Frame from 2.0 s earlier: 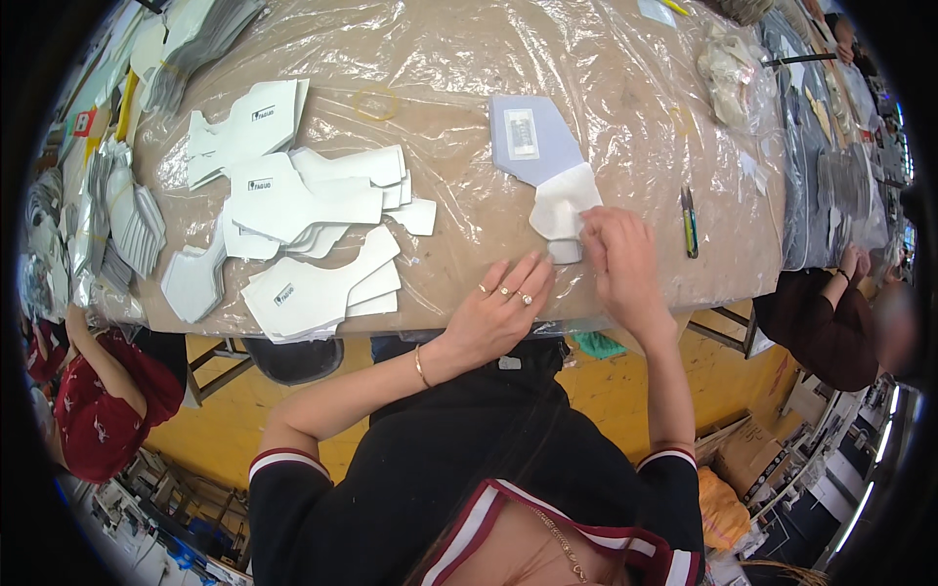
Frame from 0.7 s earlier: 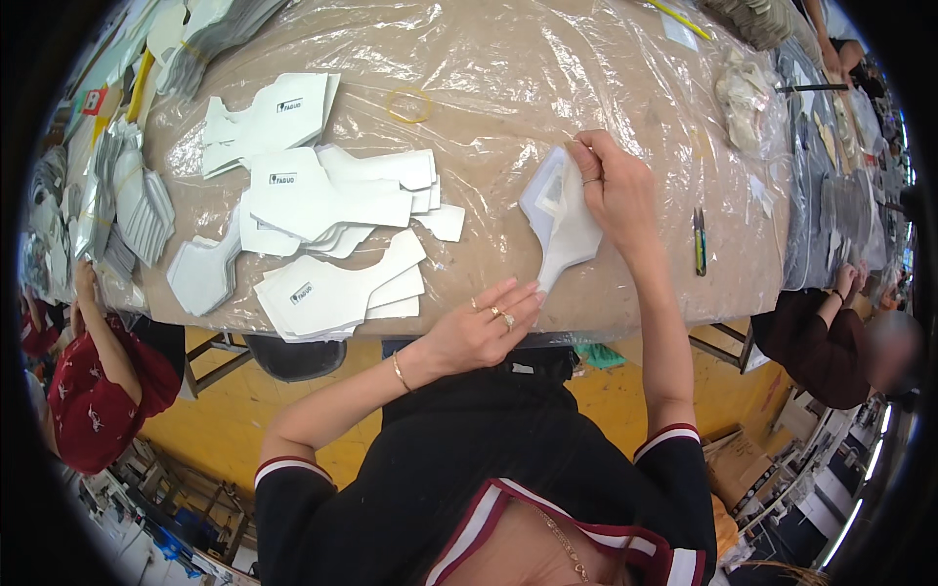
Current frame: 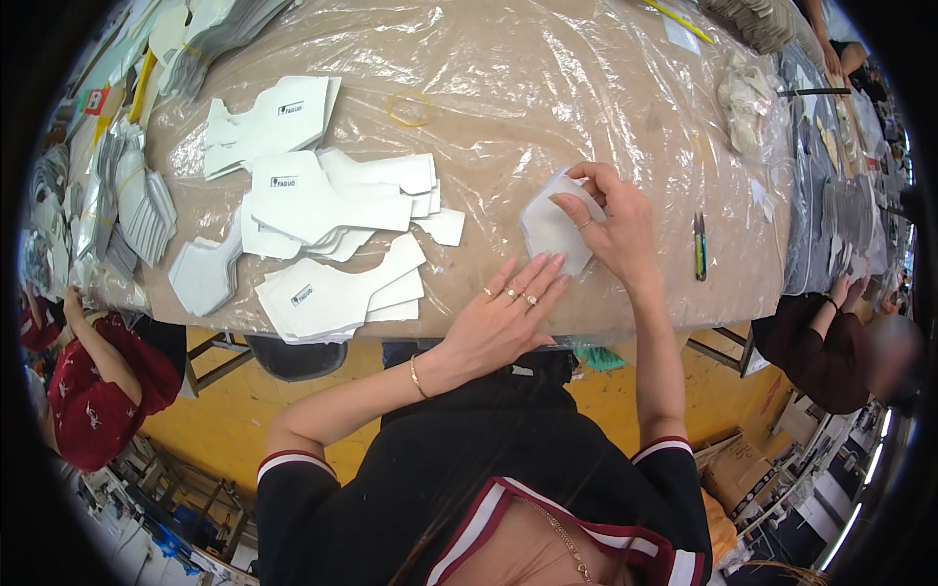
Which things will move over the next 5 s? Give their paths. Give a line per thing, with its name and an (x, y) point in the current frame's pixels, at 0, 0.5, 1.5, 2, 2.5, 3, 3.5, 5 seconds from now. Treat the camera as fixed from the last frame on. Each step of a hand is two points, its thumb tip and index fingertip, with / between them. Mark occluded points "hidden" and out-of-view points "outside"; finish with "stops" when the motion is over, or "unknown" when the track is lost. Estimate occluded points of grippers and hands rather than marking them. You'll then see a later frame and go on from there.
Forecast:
white shoe panel with logo and lining: (557, 234) (551, 232) (566, 226) (578, 207) (578, 203) (375, 215) (373, 259) (433, 268)
left hand: (549, 342)/(561, 281) (552, 347)/(560, 275) (566, 290)/(564, 224) (581, 275)/(575, 208) (592, 268)/(565, 186) (343, 228)/(340, 182) (334, 256)/(336, 211) (381, 237)/(402, 208)
right hand: (566, 194)/(574, 182) (562, 190)/(570, 183) (571, 160)/(600, 141) (636, 160)/(644, 150) (597, 173)/(595, 186) (419, 251)/(425, 213) (429, 289)/(442, 272) (461, 242)/(476, 242)

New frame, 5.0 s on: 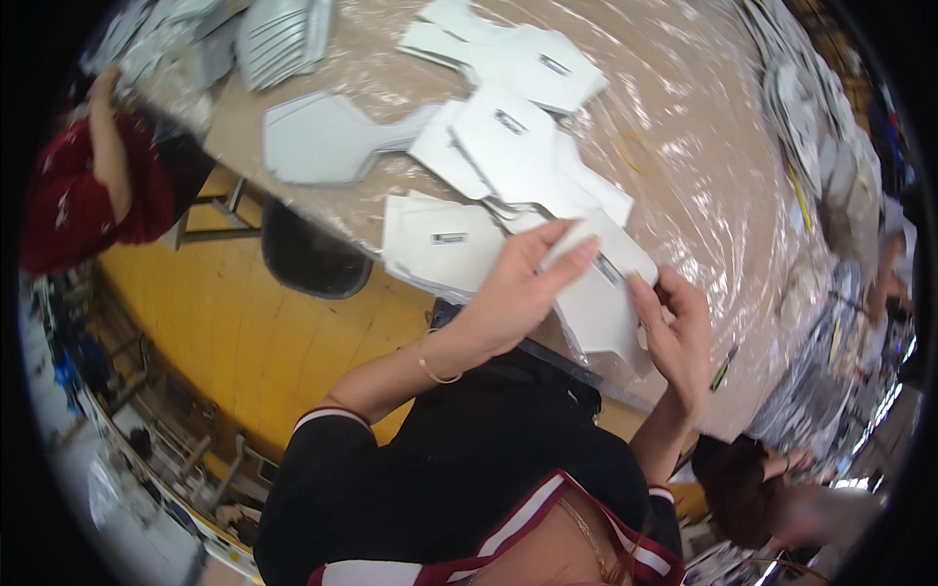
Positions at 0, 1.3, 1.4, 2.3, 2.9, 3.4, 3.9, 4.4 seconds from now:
white shoe panel with logo and lining: (601, 293) (603, 299) (600, 299) (607, 273) (577, 237) (501, 162) (536, 182) (636, 150)
white shoe panel with logo: (516, 151) (516, 151) (516, 151) (516, 151) (516, 151) (491, 160) (470, 168) (411, 172)
left hand: (594, 249)/(605, 231) (595, 262)/(607, 251) (599, 266)/(608, 253) (623, 267)/(619, 259) (530, 219)/(504, 171) (420, 161)/(407, 135) (454, 179)/(450, 150) (308, 175)/(312, 152)
right hand: (632, 287)/(630, 290) (625, 247)/(627, 256) (624, 249)/(628, 255) (638, 248)/(643, 245) (605, 236)/(611, 246) (503, 197)/(565, 127) (547, 232)/(587, 151) (626, 208)/(676, 140)

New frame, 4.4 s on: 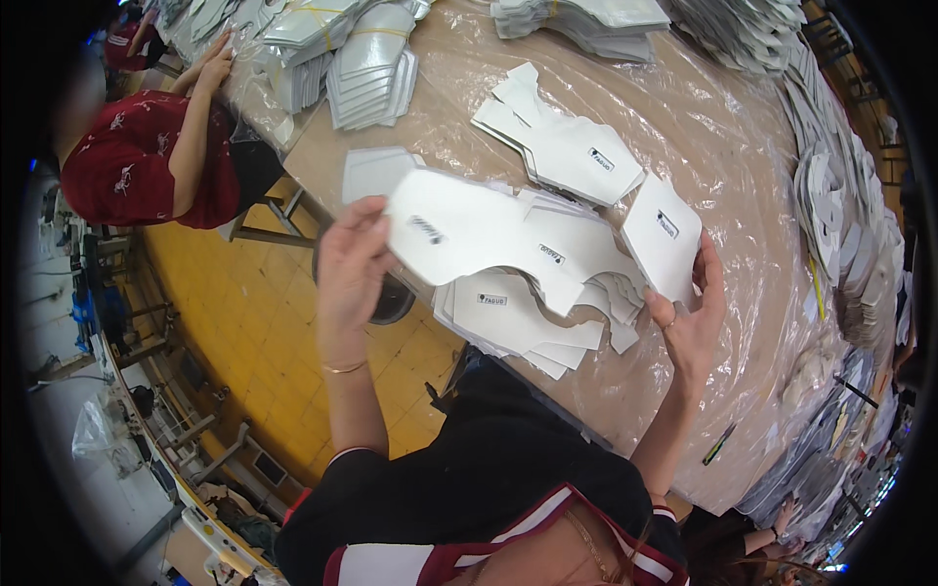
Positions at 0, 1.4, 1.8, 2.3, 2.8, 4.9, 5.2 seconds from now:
white shoe panel with logo and lining: (663, 242) (505, 314) (509, 313) (513, 309) (510, 313) (541, 328) (541, 328)
white shoe panel with logo: (469, 234) (341, 280) (351, 274) (372, 251) (514, 226) (565, 245) (565, 245)
stack of white shoe panels: (561, 144) (561, 144) (561, 144) (561, 144) (561, 144) (528, 144) (641, 155)
left hand: (382, 221)/(388, 202) (278, 255)/(271, 230) (281, 254)/(275, 229) (290, 239)/(290, 213) (418, 215)/(422, 205) (533, 267)/(522, 219) (527, 263)/(517, 217)
right hand: (644, 293)/(700, 234) (506, 361)/(541, 288) (509, 363)/(552, 281) (502, 374)/(544, 293) (528, 359)/(565, 304) (557, 166)/(584, 138) (660, 225)/(686, 204)

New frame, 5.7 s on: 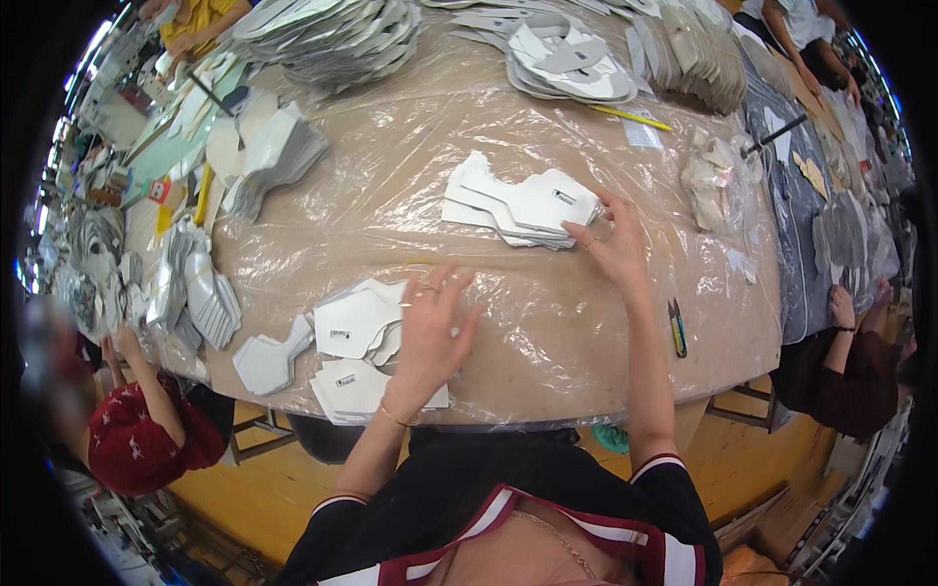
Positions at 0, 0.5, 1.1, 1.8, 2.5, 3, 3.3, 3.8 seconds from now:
white shoe panel with logo and lining: (539, 198) (540, 204) (539, 349) (537, 366) (549, 343) (550, 343) (550, 343) (561, 314)
left hand: (476, 309)/(468, 276) (497, 332)/(494, 300) (538, 356)/(540, 331) (536, 374)/(538, 350) (540, 368)/(545, 358) (545, 374)/(549, 363) (550, 378)/(554, 367) (519, 363)/(526, 353)
right hand: (569, 226)/(601, 191) (569, 220)/(599, 191) (584, 310)/(578, 293) (632, 295)/(634, 282) (578, 347)/(587, 347) (579, 348)/(595, 345) (579, 349)/(595, 342) (557, 372)/(552, 356)

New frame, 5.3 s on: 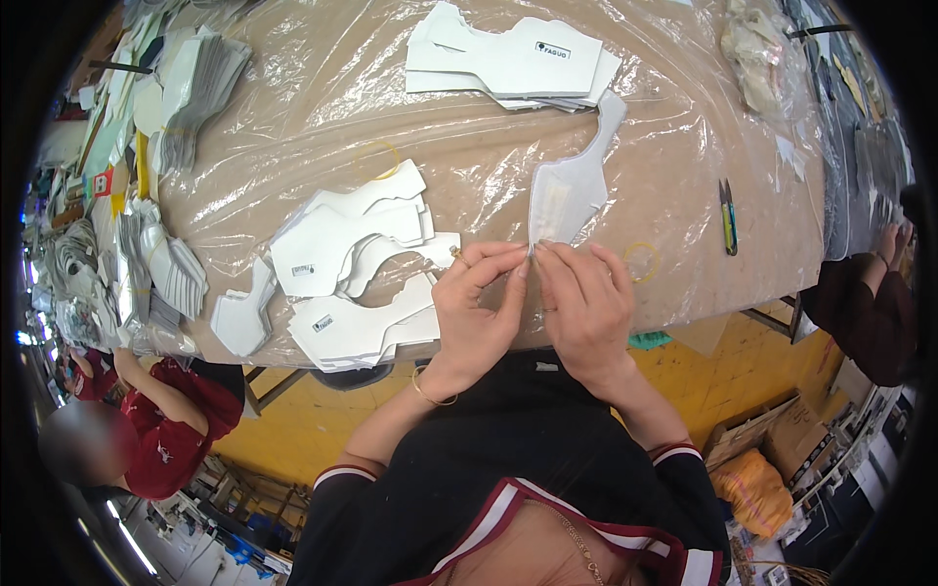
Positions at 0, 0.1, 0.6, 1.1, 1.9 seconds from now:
white shoe panel with logo and lining: (569, 193) (568, 194) (551, 224) (544, 209) (607, 228)
left hand: (521, 267)/(525, 252) (521, 266)/(525, 254) (480, 260)/(493, 242) (520, 244)/(526, 232) (575, 245)/(573, 198)
right hand: (546, 274)/(546, 248) (546, 269)/(547, 244) (613, 221)/(596, 214) (551, 233)/(559, 211) (659, 227)/(653, 216)

